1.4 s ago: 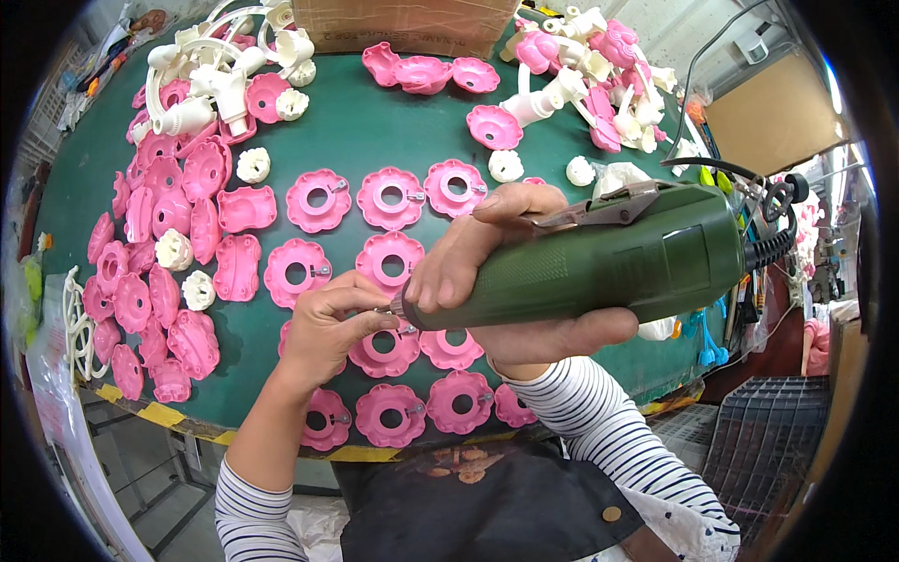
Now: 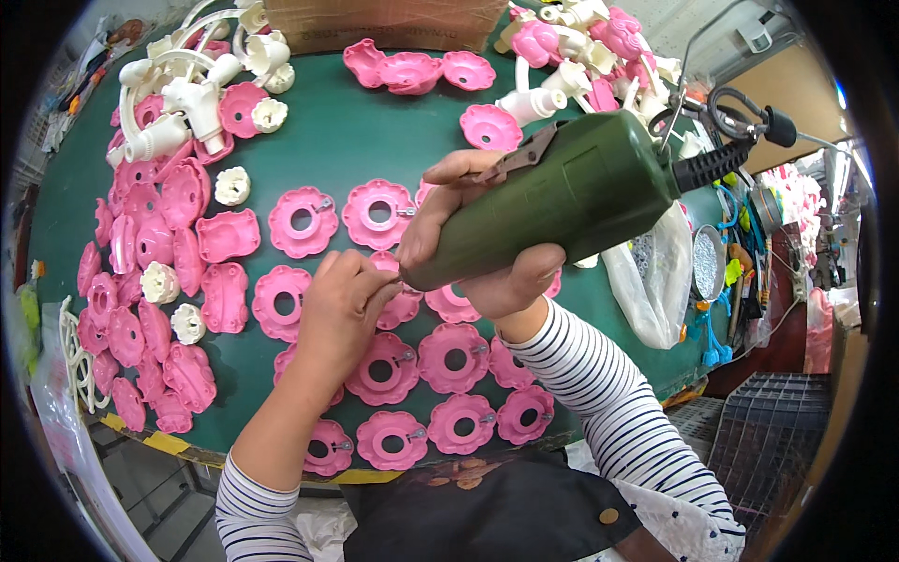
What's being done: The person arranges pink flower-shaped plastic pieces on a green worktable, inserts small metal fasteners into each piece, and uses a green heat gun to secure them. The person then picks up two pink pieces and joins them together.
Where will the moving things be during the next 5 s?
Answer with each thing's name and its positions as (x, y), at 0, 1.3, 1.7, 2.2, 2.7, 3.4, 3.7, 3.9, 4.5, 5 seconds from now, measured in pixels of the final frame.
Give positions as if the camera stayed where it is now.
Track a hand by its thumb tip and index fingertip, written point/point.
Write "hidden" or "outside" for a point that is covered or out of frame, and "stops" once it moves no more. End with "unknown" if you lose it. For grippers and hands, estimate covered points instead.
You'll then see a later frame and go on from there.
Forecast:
green electric screwdriver: (548, 200) (682, 208) (710, 315) (686, 317) (687, 301) stops
pink flower-shaped ring with metal clip: (323, 448) (323, 448) (323, 448) (323, 448) (323, 448) (332, 411) hidden hidden hidden (345, 399)
pink flower-shaped ring with metal clip: (525, 416) (525, 416) (525, 416) (525, 416) (525, 416) (527, 417) (460, 389) (469, 377) (506, 391) (506, 391)
left hand: (395, 293)/(388, 279) (305, 225)/(305, 214) (443, 376)/(462, 362) (584, 380)/(595, 365) (349, 439)/(307, 403) (366, 411)/(323, 362) (386, 420)/(355, 365) (384, 396)/(354, 351) (437, 391)/(433, 359) (295, 464)/(273, 455)
right hand: (543, 265)/(443, 148) (687, 249)/(559, 142) (722, 306)/(678, 274) (694, 301)/(664, 280) (669, 302)/(684, 286) (508, 437)/(513, 408) (458, 412)/(454, 384) (449, 410)/(453, 383) (719, 310)/(732, 306) (721, 280)/(723, 279)

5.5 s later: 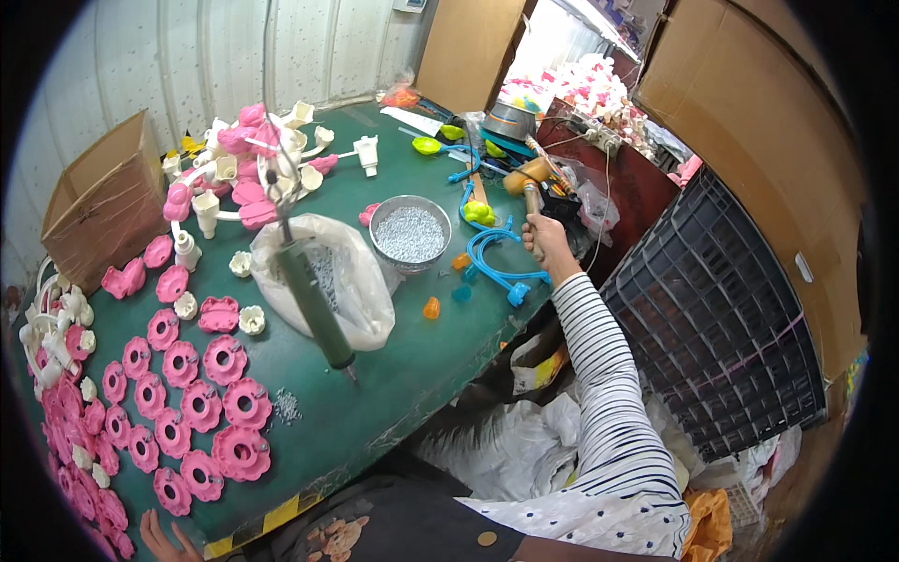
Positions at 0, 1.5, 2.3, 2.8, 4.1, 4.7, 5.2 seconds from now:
wooden mallet: (530, 185) (315, 380) (324, 379) stops
pink flower-shaped ring with metal clip: (171, 492) (171, 492) (170, 501) (163, 505) (189, 515) (197, 523) (197, 523)
pink flower-shaped dome shell: (110, 512) (110, 512) (127, 517) (143, 527) (161, 512) stops
right hand: (525, 217)/(524, 219) (359, 424)/(338, 402) (182, 511)/(154, 493) (173, 525)/(135, 474) (215, 543)/(158, 501) (77, 324)/(76, 288) unknown

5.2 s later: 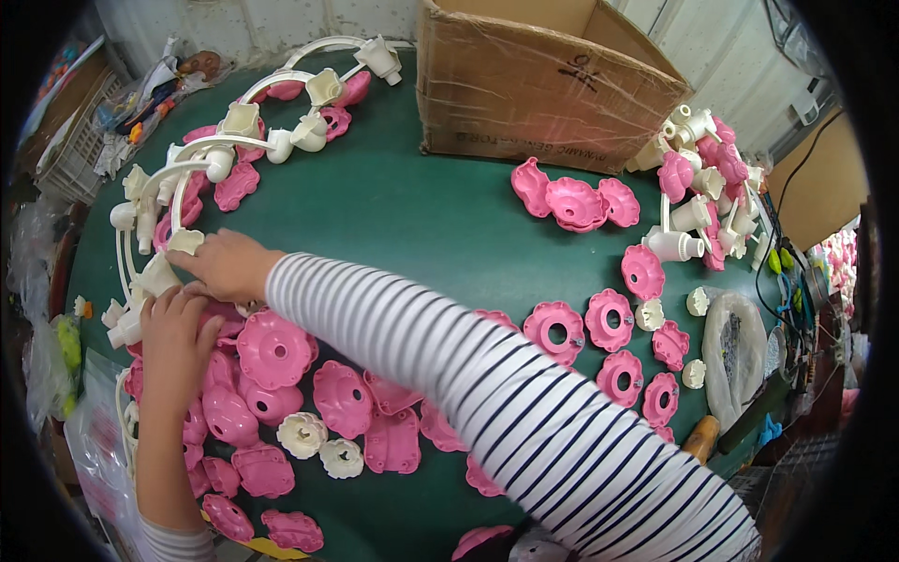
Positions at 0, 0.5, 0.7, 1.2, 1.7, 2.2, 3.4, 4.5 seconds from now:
pink flower-shaped ring with metal clip: (509, 541) (509, 541) (509, 541) (509, 541) (509, 541) (509, 541) (502, 542) outside
pink flower-shaped dome shell: (480, 541) (480, 541) (480, 541) (480, 541) (480, 541) (480, 541) (458, 546) outside
pink rectangular ribbed cover: (392, 440) (392, 440) (392, 440) (392, 440) (392, 440) (318, 424) hidden hidden
pink rectangular shell: (395, 391) (395, 391) (395, 391) (401, 375) (231, 390) outside stops
bunch of white curved plastic arms: (180, 197) (183, 206) (172, 213) (152, 237) stops
pile of pink plastic shells: (239, 393) (239, 393) (199, 375) (201, 378) (180, 383) (174, 397) (229, 486) (229, 486)
white plastic flower bud: (406, 322) (406, 322) (406, 322) (406, 317) (263, 334) (286, 303) stops
white plastic flower bud: (341, 458) (345, 423) (301, 431) (297, 432) (293, 435) hidden (303, 525) (303, 525)
white plastic flower bud: (302, 434) (286, 397) (251, 460) stops
left hand: (218, 329)/(203, 300) (352, 491)/(336, 448) (283, 455)/(262, 424) (399, 382)/(392, 330) (287, 427)/(280, 392) (271, 427)/(252, 398) (438, 535)/(435, 519) outside/(472, 555)
right hand: (194, 287)/(184, 258) (310, 132)/(323, 103) (241, 218)/(237, 183) (433, 353)/(386, 287) (305, 374)/(260, 319) (353, 440)/(300, 404) (510, 559)/(518, 553) outside/(575, 522)

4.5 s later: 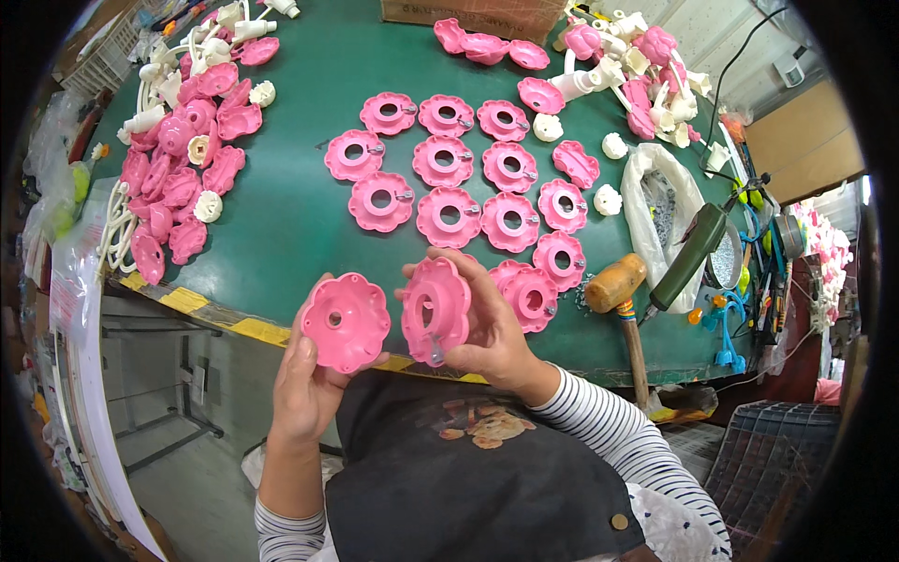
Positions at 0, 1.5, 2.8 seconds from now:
pink flower-shaped ring with metal clip: (434, 311) (401, 343) (414, 348)
pink flower-shaped dome shell: (344, 322) (370, 333) (399, 345)
left hand: (306, 332)/(329, 284) (388, 379)/(361, 297) (433, 367)/(401, 300)
right hand: (434, 367)/(429, 247) (410, 388)/(394, 294) (424, 375)/(424, 310)

